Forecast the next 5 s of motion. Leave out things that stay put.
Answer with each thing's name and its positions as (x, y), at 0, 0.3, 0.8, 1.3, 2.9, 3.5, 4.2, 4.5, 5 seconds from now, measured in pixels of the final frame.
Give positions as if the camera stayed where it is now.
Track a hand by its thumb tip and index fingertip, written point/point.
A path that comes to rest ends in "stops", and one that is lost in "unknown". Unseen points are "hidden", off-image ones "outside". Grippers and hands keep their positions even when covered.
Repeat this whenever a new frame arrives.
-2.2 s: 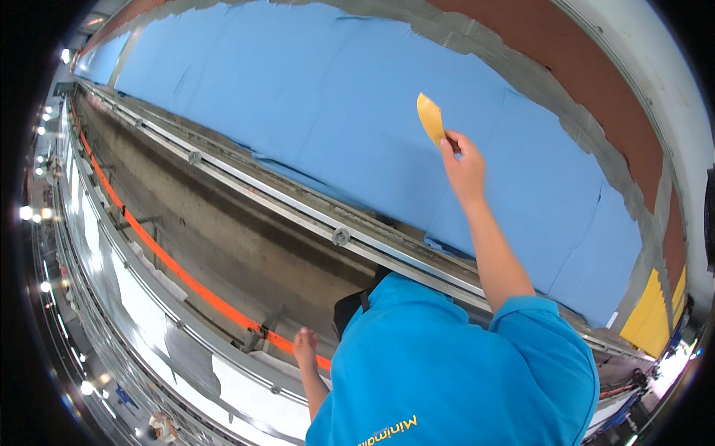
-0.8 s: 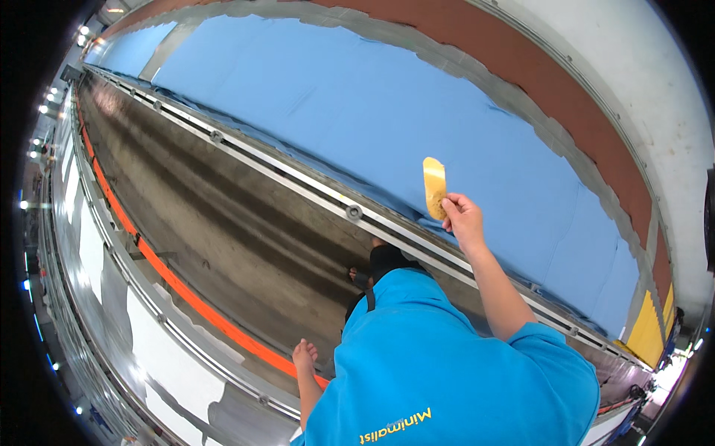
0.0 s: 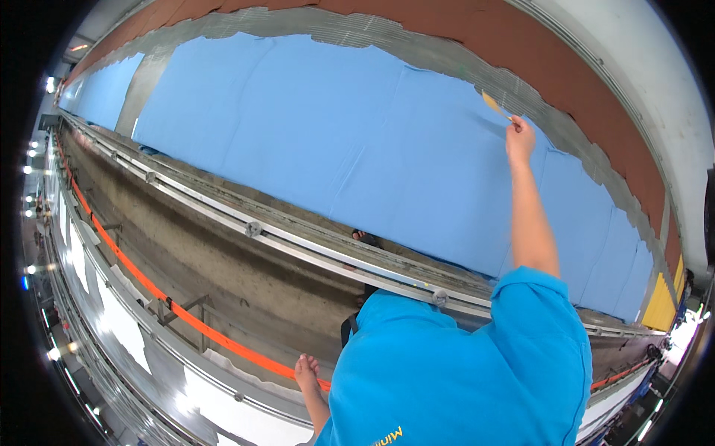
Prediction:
yellow strip of adhesive tape: (493, 104) (487, 105) (490, 99) (500, 97) (307, 167) (209, 189) (163, 125) (169, 101) (188, 56)
left hand: (303, 355)/(308, 354) (312, 346)/(317, 349) (300, 329)/(305, 331) (303, 329)/(306, 332) (282, 330)/(288, 330) (224, 319)/(231, 321) (174, 287)/(182, 290) (168, 266)/(175, 270) (162, 251)/(168, 254)
right hand: (507, 123)/(507, 119) (504, 117)/(503, 115) (508, 112)/(508, 108) (512, 115)/(511, 112) (315, 170)/(316, 173) (210, 190)/(214, 189) (171, 126)/(171, 125) (170, 117)/(169, 117) (188, 64)/(192, 63)

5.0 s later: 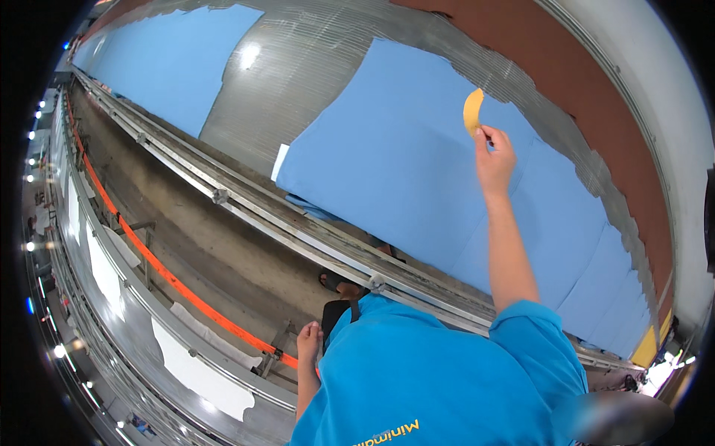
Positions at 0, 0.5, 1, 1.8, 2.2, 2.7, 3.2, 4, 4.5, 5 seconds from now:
yellow strip of adhesive tape: (473, 111) (363, 82) (284, 116) (214, 42) (206, 6) (213, 3) (160, 57) (157, 17) (137, 35) (127, 48)
left hand: (314, 323)/(318, 322) (281, 323)/(287, 324) (222, 302)/(228, 312) (176, 283)/(182, 289) (143, 210)/(151, 213) (152, 228)/(157, 232) (120, 194)/(124, 198) (105, 173)/(109, 179) (103, 150)/(107, 153) (104, 163)/(107, 166)
right hand: (478, 131)/(478, 129) (384, 92)/(383, 89) (287, 126)/(293, 122) (214, 49)/(220, 48) (206, 14)/(211, 11) (213, 11)/(218, 7) (158, 61)/(162, 60) (153, 22)/(159, 20) (135, 38)/(138, 38) (126, 52)/(127, 50)

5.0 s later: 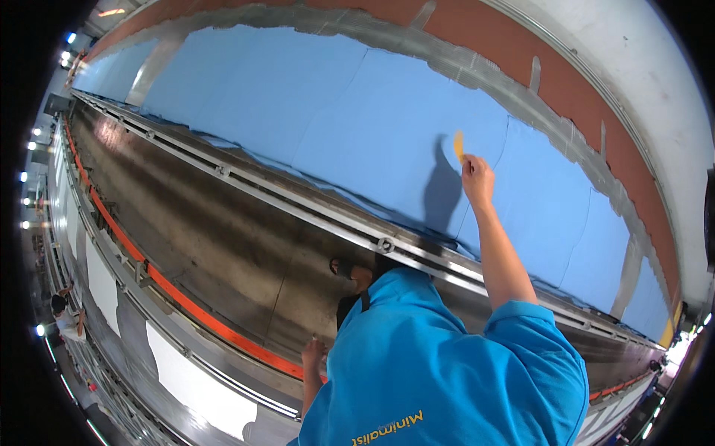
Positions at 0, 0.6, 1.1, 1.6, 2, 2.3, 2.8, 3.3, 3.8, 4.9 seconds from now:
yellow strip of adhesive tape: (459, 147) (373, 156) (422, 105) (401, 109) (364, 96) (352, 117) (446, 82) (500, 94) (494, 105) (474, 119)
left hand: (318, 337)/(320, 338) (293, 317)/(297, 321) (277, 294)/(282, 299) (284, 303)/(288, 309) (279, 295)/(284, 300) (289, 299)/(292, 304) (281, 300)/(286, 303) (279, 284)/(283, 288) stops
right hand: (468, 160)/(467, 156) (399, 166)/(393, 159) (442, 121)/(437, 114) (425, 127)/(421, 119) (390, 103)/(385, 97) (374, 123)/(370, 118) (463, 106)/(462, 98) (504, 114)/(504, 110) (506, 121)/(505, 117) (478, 142)/(479, 138)

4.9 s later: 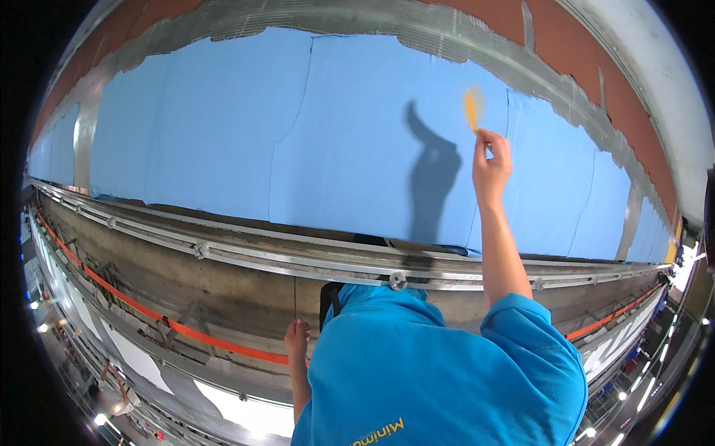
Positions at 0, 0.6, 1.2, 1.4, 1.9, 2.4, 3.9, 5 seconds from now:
yellow strip of adhesive tape: (471, 109) (447, 166) (401, 176) (330, 168) (224, 163) (196, 118) (209, 54) (154, 62)
left hand: (299, 320)/(304, 321) (291, 316)/(295, 316) (232, 318)/(237, 320) (236, 330)/(240, 333) (220, 314)/(224, 315) (192, 288)/(200, 291) (190, 283)/(198, 285) (194, 293)/(203, 295)
right hand: (479, 139)/(480, 134) (460, 190)/(458, 185) (407, 192)/(408, 185) (340, 186)/(344, 178) (242, 173)/(238, 169) (212, 134)/(204, 128) (223, 68)/(214, 67) (166, 69)/(160, 69)

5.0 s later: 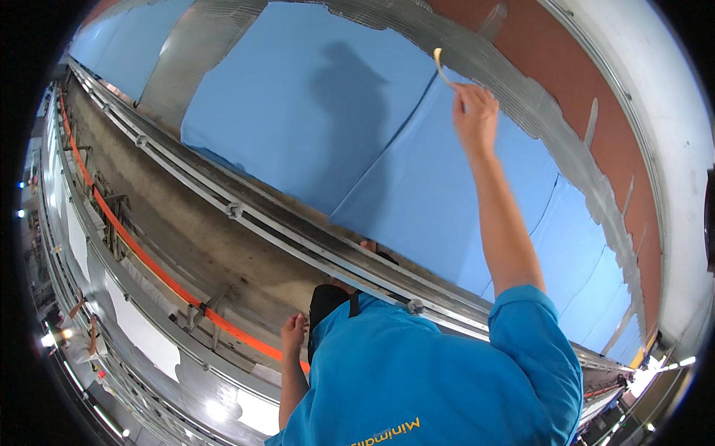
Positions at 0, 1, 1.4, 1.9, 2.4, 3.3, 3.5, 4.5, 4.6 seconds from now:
yellow strip of adhesive tape: (441, 69) (373, 145) (381, 141) (365, 205) (357, 67) (344, 16) (336, 7) (223, 83) (227, 88)
left hand: (299, 314)/(303, 315) (205, 283)/(210, 287) (202, 274)/(206, 279) (191, 245)/(195, 249) (191, 229)/(195, 233) (190, 237)/(196, 240) (195, 243)/(201, 247) (197, 268)/(204, 272) (198, 269)/(204, 273)
right hand: (457, 96)/(448, 87) (381, 171)/(378, 164) (376, 170)/(375, 162) (354, 227)/(356, 219) (360, 92)/(360, 81) (354, 33)/(348, 26) (343, 31)/(336, 26) (234, 101)/(231, 99) (236, 103)/(233, 101)

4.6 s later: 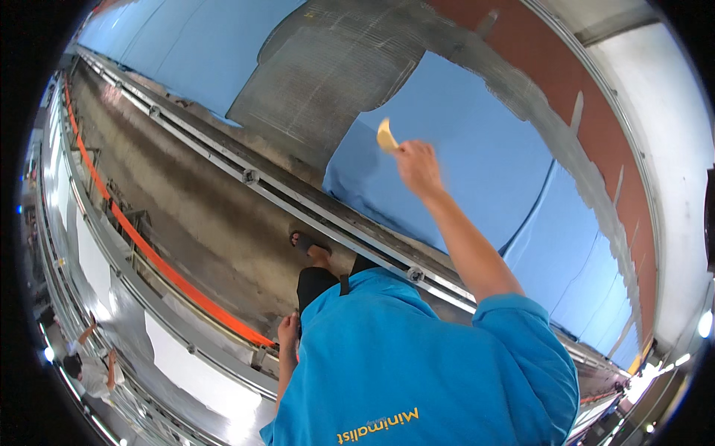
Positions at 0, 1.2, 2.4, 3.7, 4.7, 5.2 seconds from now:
yellow strip of adhesive tape: (387, 136) (300, 163) (244, 37) (192, 65) outside outside
left hand: (294, 315)/(297, 318) (233, 286)/(236, 290) (158, 232)/(164, 233) (147, 200)/(151, 204) (126, 165)/(130, 170) (125, 166)/(129, 171)
right hand: (401, 156)/(395, 152) (306, 177)/(311, 173) (253, 40)/(252, 38) (194, 79)/(193, 75) outside (208, 7)/(207, 4)

